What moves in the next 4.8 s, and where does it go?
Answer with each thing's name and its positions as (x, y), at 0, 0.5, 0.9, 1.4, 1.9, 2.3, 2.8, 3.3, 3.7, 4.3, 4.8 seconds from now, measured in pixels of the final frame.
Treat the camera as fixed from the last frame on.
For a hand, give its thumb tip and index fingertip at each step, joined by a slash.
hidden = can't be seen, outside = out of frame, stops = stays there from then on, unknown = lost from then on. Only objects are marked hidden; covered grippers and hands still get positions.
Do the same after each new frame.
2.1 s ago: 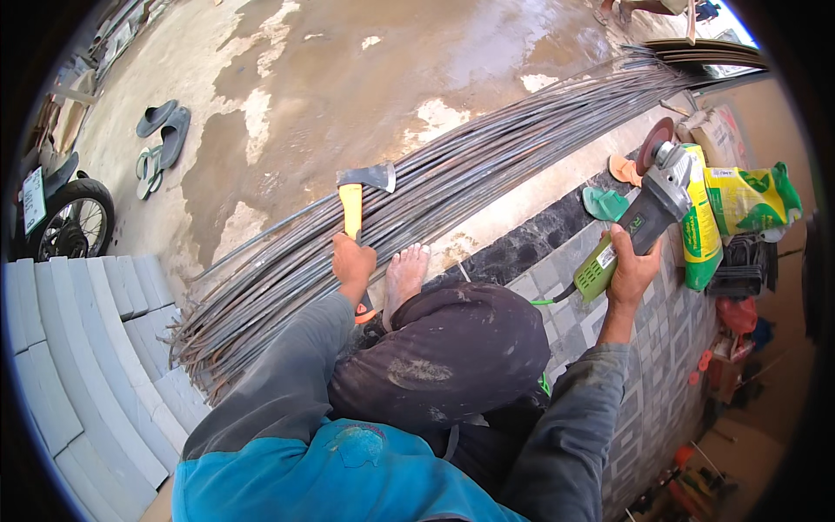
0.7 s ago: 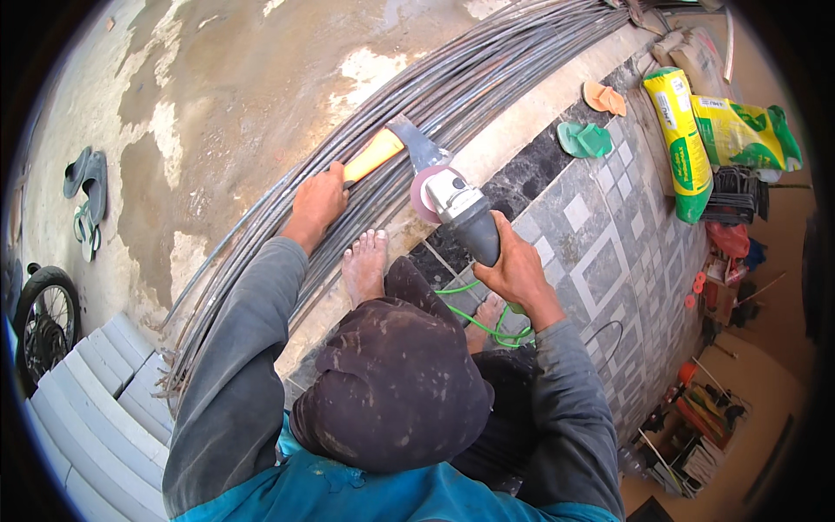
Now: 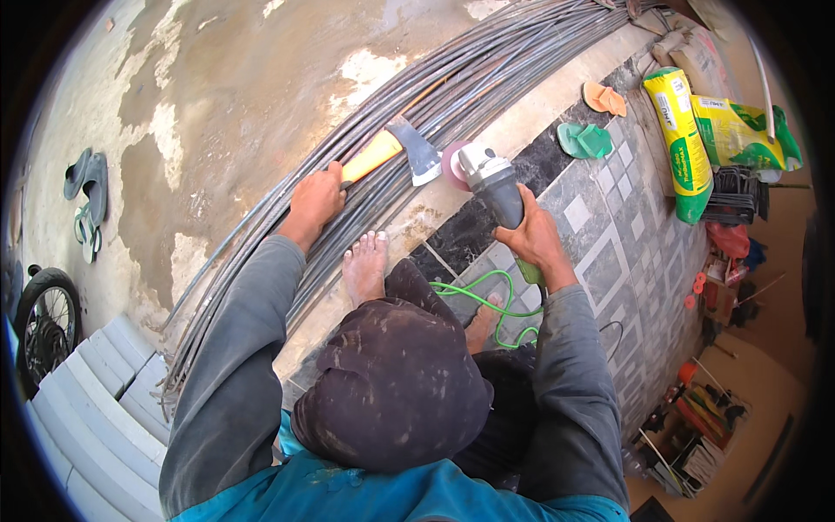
corded angle grinder: (501, 197) (500, 206) (496, 207) (499, 210) (510, 212) (495, 211) (510, 200) (505, 207) (505, 206) (508, 210) (517, 212)
right hand: (501, 231)/(518, 185) (499, 239)/(518, 192) (497, 239)/(511, 193) (498, 244)/(513, 195) (509, 245)/(527, 194) (496, 248)/(511, 197) (505, 237)/(528, 191) (504, 241)/(522, 194) (503, 239)/(523, 193) (505, 243)/(521, 194) (514, 246)/(533, 197)

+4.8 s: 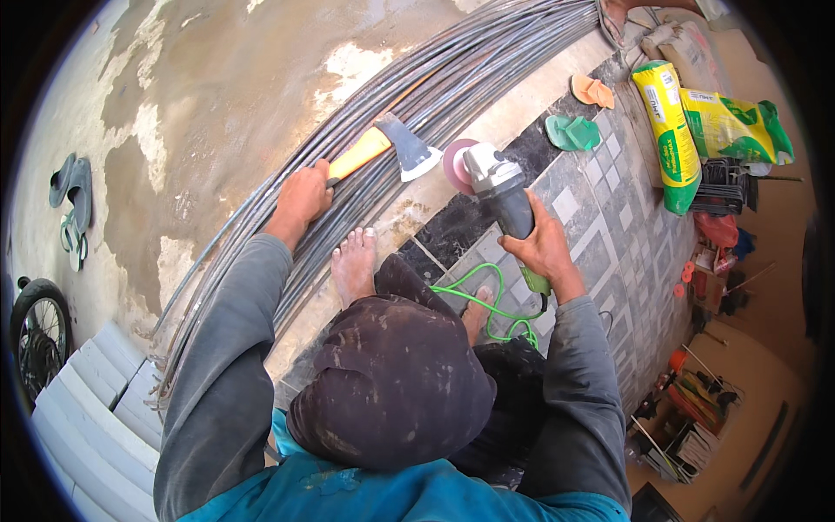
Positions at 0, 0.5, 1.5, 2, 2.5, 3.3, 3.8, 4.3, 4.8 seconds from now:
corded angle grinder: (509, 205) (504, 204) (470, 228) (477, 220) (495, 200) (496, 214) (518, 198) (501, 202) (477, 222)
right hand: (506, 239)/(524, 190) (503, 240)/(518, 190) (476, 256)/(487, 202) (479, 251)/(493, 199) (493, 233)/(510, 185) (495, 245)/(512, 197) (510, 230)/(533, 187) (498, 235)/(516, 188) (479, 250)/(492, 198)

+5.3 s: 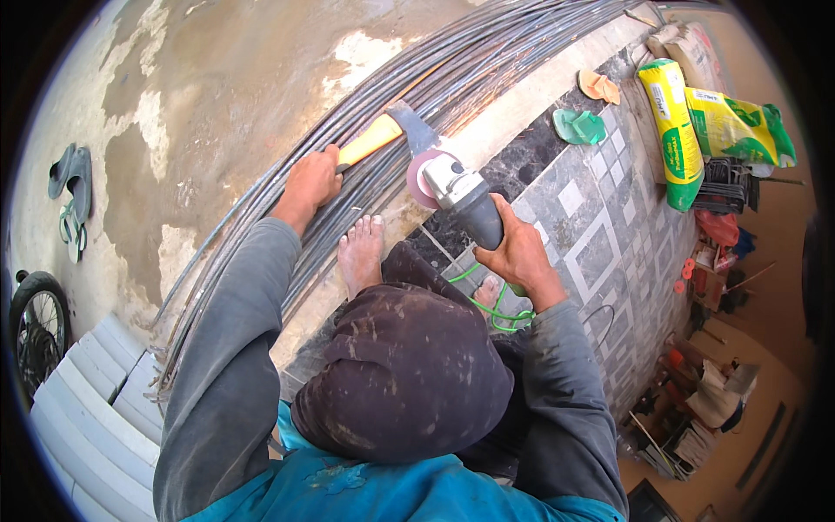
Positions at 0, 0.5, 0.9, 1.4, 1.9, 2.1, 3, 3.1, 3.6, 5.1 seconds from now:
corded angle grinder: (479, 218) (487, 206) (493, 202) (499, 191) (485, 215) (508, 186) (492, 212) (507, 194) (510, 199) (496, 197)
right hand: (483, 247)/(493, 193) (487, 237)/(502, 186) (492, 233)/(506, 183) (499, 223)/(513, 176) (490, 243)/(502, 193) (505, 217)/(522, 174) (496, 239)/(507, 190) (502, 225)/(517, 180) (508, 227)/(524, 181) (494, 227)/(513, 180)

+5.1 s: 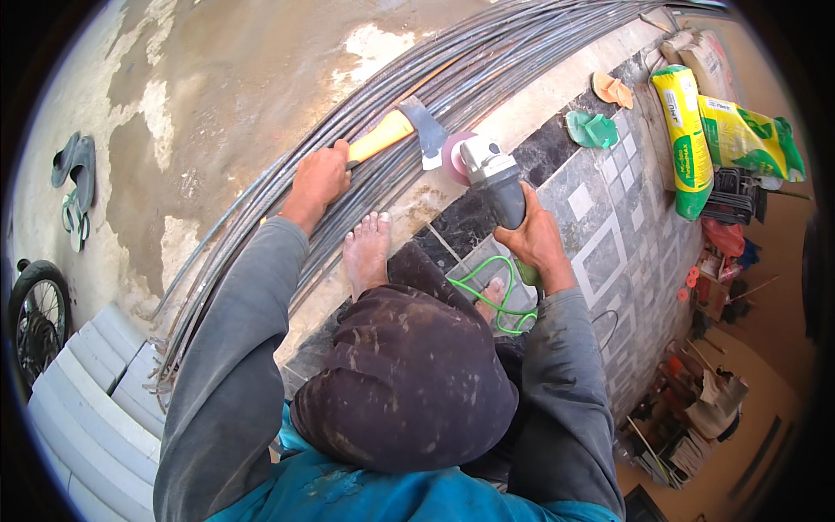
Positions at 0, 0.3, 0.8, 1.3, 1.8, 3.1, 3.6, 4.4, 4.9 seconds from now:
corded angle grinder: (504, 198) (491, 213) (502, 197) (493, 212) (499, 204) (493, 206) (479, 222) (477, 222) (500, 201)
right hand: (501, 229)/(522, 182) (492, 241)/(507, 191) (501, 229)/(518, 182) (498, 238)/(512, 188) (501, 235)/(514, 186) (493, 238)/(510, 190) (483, 253)/(496, 200) (482, 253)/(493, 201) (497, 232)/(514, 183)

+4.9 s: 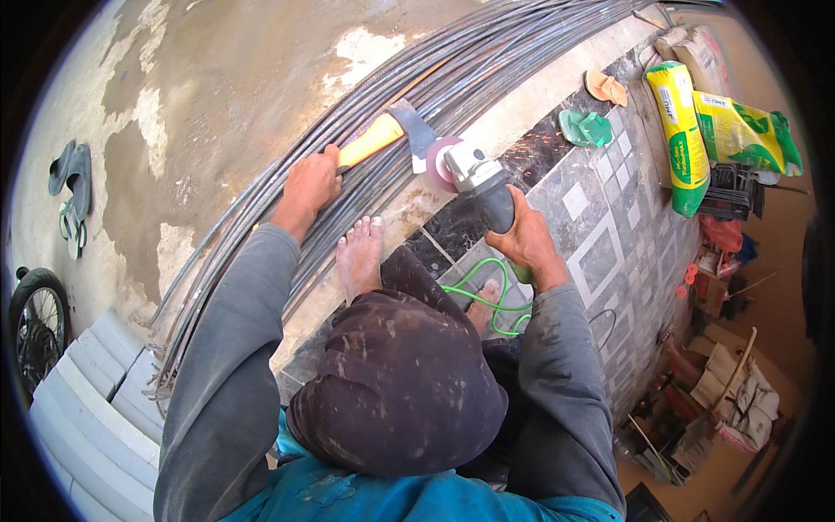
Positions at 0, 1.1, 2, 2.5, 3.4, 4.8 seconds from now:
corded angle grinder: (493, 204) (499, 200) (495, 204) (484, 213) (505, 193) (474, 213)
right hand: (491, 234)/(507, 185) (496, 232)/(510, 184) (495, 235)/(510, 188) (489, 241)/(500, 191) (500, 225)/(518, 180) (480, 245)/(492, 192)

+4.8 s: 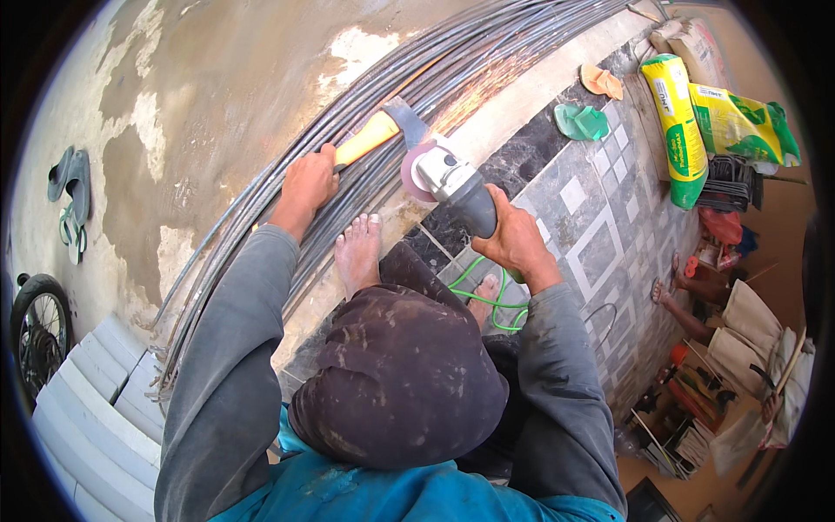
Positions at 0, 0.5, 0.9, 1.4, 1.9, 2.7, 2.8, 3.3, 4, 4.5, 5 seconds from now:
corded angle grinder: (474, 209) (501, 194) (494, 201) (477, 216) (481, 211) (496, 202) (501, 191) (489, 209) (516, 198) (494, 205) (487, 212)
right hand: (479, 241)/(491, 187) (495, 228)/(513, 182) (490, 233)/(504, 186) (485, 243)/(495, 192) (487, 240)/(498, 189) (495, 230)/(507, 182) (499, 222)/(513, 174) (492, 240)/(500, 190) (514, 229)/(529, 184) (493, 234)/(509, 185) (489, 240)/(498, 189)

